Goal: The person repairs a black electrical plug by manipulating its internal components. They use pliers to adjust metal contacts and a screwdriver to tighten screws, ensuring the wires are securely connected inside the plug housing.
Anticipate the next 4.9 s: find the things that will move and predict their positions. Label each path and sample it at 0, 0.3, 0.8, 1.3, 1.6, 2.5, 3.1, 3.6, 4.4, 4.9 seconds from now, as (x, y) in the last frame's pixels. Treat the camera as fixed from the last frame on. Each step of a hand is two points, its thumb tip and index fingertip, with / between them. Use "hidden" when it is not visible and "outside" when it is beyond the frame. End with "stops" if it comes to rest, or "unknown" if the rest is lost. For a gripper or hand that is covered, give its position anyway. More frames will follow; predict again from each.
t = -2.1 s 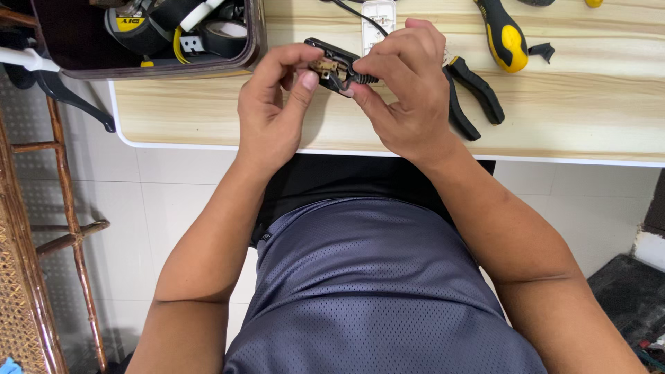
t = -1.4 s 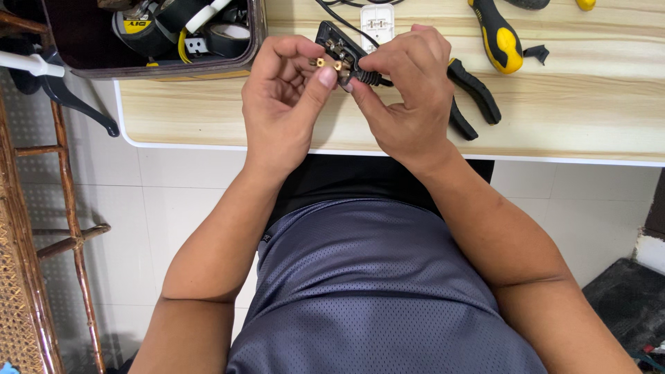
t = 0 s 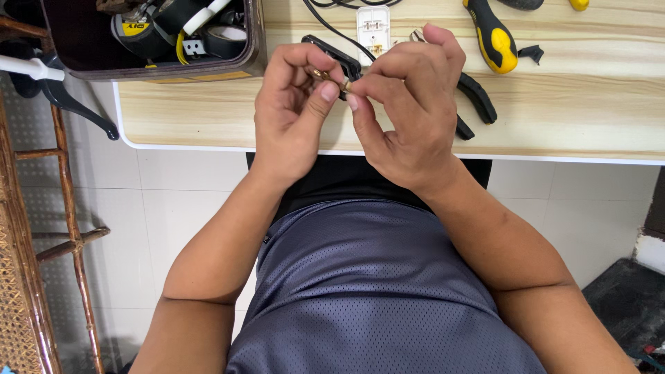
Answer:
black plug housing with cord: (335, 60) (332, 69) (337, 75) (349, 86) (348, 89) (347, 101) (348, 105) (353, 95) (354, 88) (354, 83)
brass contact strip: (330, 79) (342, 88) (343, 80) (339, 87) (341, 92) (344, 99) (345, 102) (348, 94) (355, 85) (350, 80)
left hand: (337, 86)/(325, 69) (339, 90)/(329, 76) (329, 81)/(328, 69) (329, 83)/(331, 75) (330, 87)/(334, 80) (339, 93)/(340, 89) (342, 99)/(341, 94) (339, 90)/(339, 83) (346, 87)/(346, 79) (343, 85)/(342, 75)
right hand: (351, 95)/(356, 88) (355, 94)/(364, 82) (352, 89)/(361, 83) (340, 101)/(353, 82) (342, 106)/(354, 90) (347, 95)/(357, 92) (349, 99)/(358, 103) (355, 96)/(372, 81) (356, 93)/(371, 90) (365, 88)/(382, 68)

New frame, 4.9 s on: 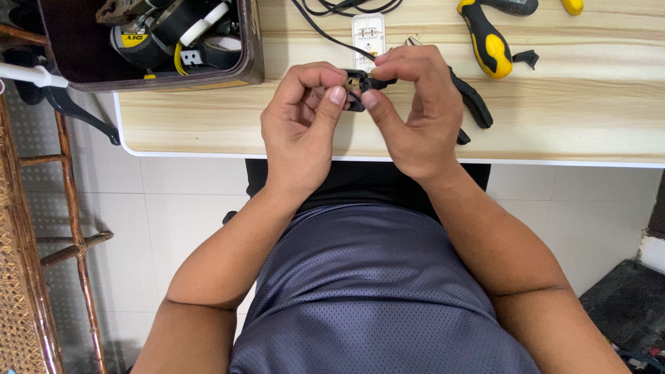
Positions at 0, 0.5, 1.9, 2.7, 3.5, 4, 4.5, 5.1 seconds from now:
black plug housing with cord: (351, 88) (348, 89) (357, 92) (350, 92) (353, 94) (349, 82) (341, 72) (344, 70)
black-handled pliers: (455, 86) (455, 86) (455, 86) (455, 86) (455, 86) (438, 81) (418, 129) (394, 140)
left hand: (341, 91)/(339, 81) (346, 89)/(346, 81) (348, 106)/(339, 64) (332, 87)/(331, 75) (357, 101)/(353, 69) (347, 94)/(345, 71) (345, 92)/(337, 80) (354, 99)/(353, 90)
right hand: (362, 93)/(379, 74) (366, 92)/(363, 85) (370, 84)/(374, 83) (363, 92)/(368, 68) (363, 87)/(369, 74) (431, 132)/(447, 103) (427, 180)/(411, 164) (401, 185)/(386, 170)

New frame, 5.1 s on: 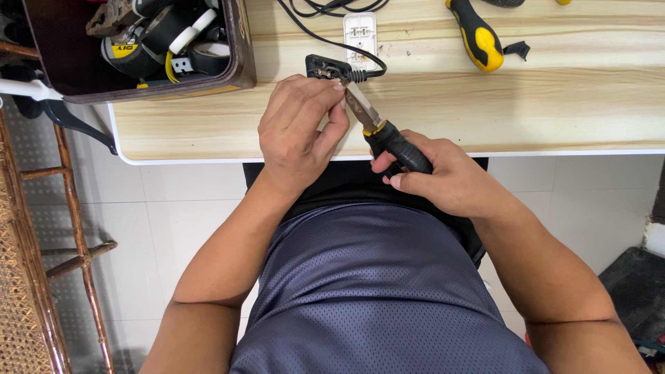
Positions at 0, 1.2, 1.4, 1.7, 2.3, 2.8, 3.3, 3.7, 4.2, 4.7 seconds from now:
black plug housing with cord: (330, 71) (325, 73) (325, 74) (332, 97) (331, 115) (331, 118) (331, 122) (334, 130) stops
brass contact strip: (340, 83) hidden hidden (333, 109) (343, 113) (342, 115) (346, 118) (355, 128) (364, 127) (363, 136)
black-handled pliers: (384, 138) (390, 140) (391, 140) (392, 144) (398, 151) (399, 153) (400, 153) (406, 159) (400, 158) (388, 165)
left hand: (342, 99)/(339, 90) (347, 111)/(341, 97) (344, 109)/(340, 95) (328, 114)/(345, 81) (337, 108)/(343, 99) (336, 108)/(346, 102) (331, 110)/(344, 105) (349, 128)/(353, 112) (354, 123)/(355, 108) (339, 117)/(351, 116)
right hand: (395, 183)/(380, 168) (408, 186)/(399, 177) (410, 188)/(401, 178) (415, 189)/(409, 186) (444, 187)/(435, 187) (447, 190)/(438, 185) (449, 188)/(436, 185) (453, 188)/(442, 186) (443, 194)/(432, 186) (430, 197)/(419, 191)

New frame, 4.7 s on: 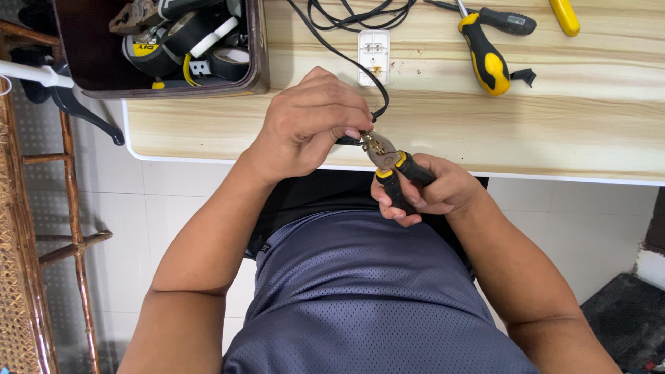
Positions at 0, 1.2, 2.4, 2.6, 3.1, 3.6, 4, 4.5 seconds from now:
black plug housing with cord: (350, 134) (341, 119) (340, 88) (348, 92) (366, 99) (362, 100) (367, 110) (365, 111)
brass contact strip: (374, 143) (364, 129) (331, 78) (334, 83) (357, 99) (355, 95) (365, 106) (365, 110)
black-handled pliers: (396, 172) (393, 167) (439, 121) (465, 92) (447, 89) (453, 91) stops
left hand: (355, 123)/(367, 123) (356, 143)/(347, 110) (314, 76)/(312, 69) (319, 80)/(316, 79) (348, 102)/(347, 91) (334, 89)/(352, 81) (352, 111)/(354, 104) (357, 109)/(356, 104)
right hand: (433, 207)/(424, 200) (420, 208)/(415, 197) (437, 163)/(433, 147) (446, 124)/(473, 115) (435, 109)/(458, 103) (372, 103)/(374, 92) (376, 96)/(380, 96) (373, 107)/(373, 101)

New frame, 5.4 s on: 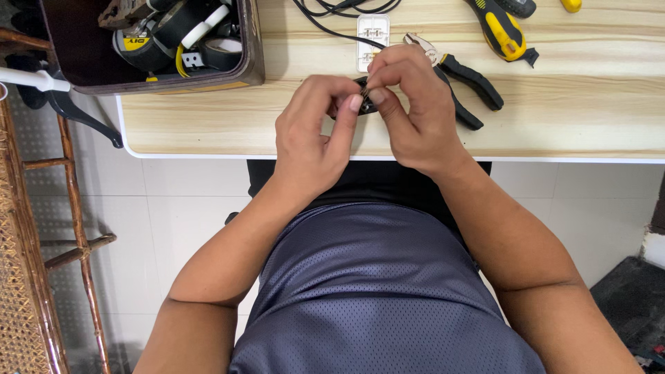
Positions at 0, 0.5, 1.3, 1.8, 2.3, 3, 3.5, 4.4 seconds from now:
black plug housing with cord: (362, 98) (353, 101) (351, 106) (365, 99) (353, 101) (347, 86) (342, 76) (345, 61)
brass contact strip: (365, 95) (358, 94) (356, 102) (369, 93) (353, 91) (348, 66) (339, 58) (343, 63)
black-handled pliers: (450, 76) (450, 76) (450, 76) (450, 76) (450, 76) (450, 76) (450, 76) (460, 87)
left hand: (355, 97)/(353, 89) (347, 93)/(357, 88) (351, 88)/(354, 73) (361, 98)/(353, 74) (357, 107)/(355, 83) (343, 71)/(350, 38) (344, 69)/(331, 45) (347, 78)/(331, 60)
right hand: (370, 90)/(375, 86) (380, 96)/(379, 82) (367, 110)/(368, 104) (377, 100)/(387, 92) (374, 106)/(379, 85) (397, 87)/(405, 79) (512, 54)/(518, 41) (451, 122)/(462, 125)

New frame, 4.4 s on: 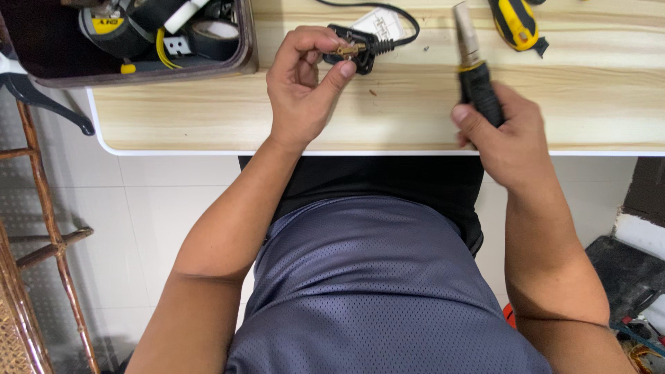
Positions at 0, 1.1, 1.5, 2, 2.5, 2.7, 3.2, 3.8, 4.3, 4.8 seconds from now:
black plug housing with cord: (351, 48) (354, 44) (354, 44) (354, 43) (354, 36) (356, 32) (364, 55) (357, 70) (357, 72) (359, 60)
black-handled pliers: (475, 79) (400, 117) (401, 118) (401, 117) (400, 110) (402, 109) (402, 116) (399, 121) (397, 120) (409, 117)
left hand: (351, 66)/(336, 46) (357, 73)/(350, 44) (359, 73)/(354, 49) (360, 76)/(355, 51) (355, 64)/(353, 53) (356, 65)/(348, 58) (358, 64)/(352, 62) (357, 65)/(351, 65) (359, 62)/(353, 63) (352, 56)/(344, 52)
right hand: (458, 115)/(467, 117) (405, 151)/(390, 150) (403, 152)/(392, 154) (402, 151)/(392, 151) (398, 147)/(401, 150) (401, 145)/(406, 142) (398, 151)/(400, 142) (393, 154)/(395, 145) (391, 153)/(392, 144) (408, 159)/(400, 154)

